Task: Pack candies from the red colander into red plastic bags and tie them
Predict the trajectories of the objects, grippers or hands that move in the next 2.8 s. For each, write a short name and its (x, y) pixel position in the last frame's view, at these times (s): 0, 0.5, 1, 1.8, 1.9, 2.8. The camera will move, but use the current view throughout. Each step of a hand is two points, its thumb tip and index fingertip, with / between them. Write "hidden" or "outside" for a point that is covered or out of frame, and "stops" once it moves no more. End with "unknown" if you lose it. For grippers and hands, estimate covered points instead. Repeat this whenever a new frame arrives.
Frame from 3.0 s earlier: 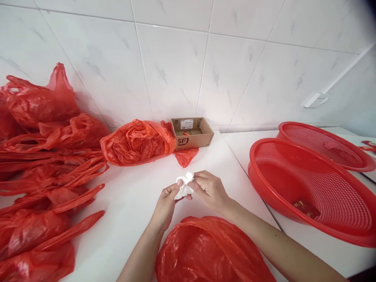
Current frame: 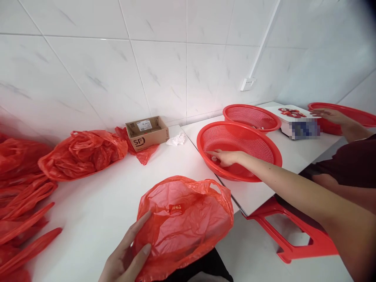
open red plastic bag: (184, 223) (182, 228) (181, 230) (178, 228) stops
red candy packet with white logo: (214, 159) (218, 151) (164, 235) stops
red patterned candy packet: (226, 154) (224, 160) (187, 206) (188, 207) (188, 204) (191, 220)
left hand: (147, 240)/(147, 213) (143, 243)/(144, 217) (154, 237)/(147, 208) (147, 239)/(141, 211) (147, 239)/(141, 211) (145, 239)/(132, 209)
right hand: (222, 165)/(210, 153) (218, 158)/(218, 155) (185, 216)/(184, 207) (184, 201)/(169, 188) (188, 200)/(169, 188) (216, 163)/(219, 169)

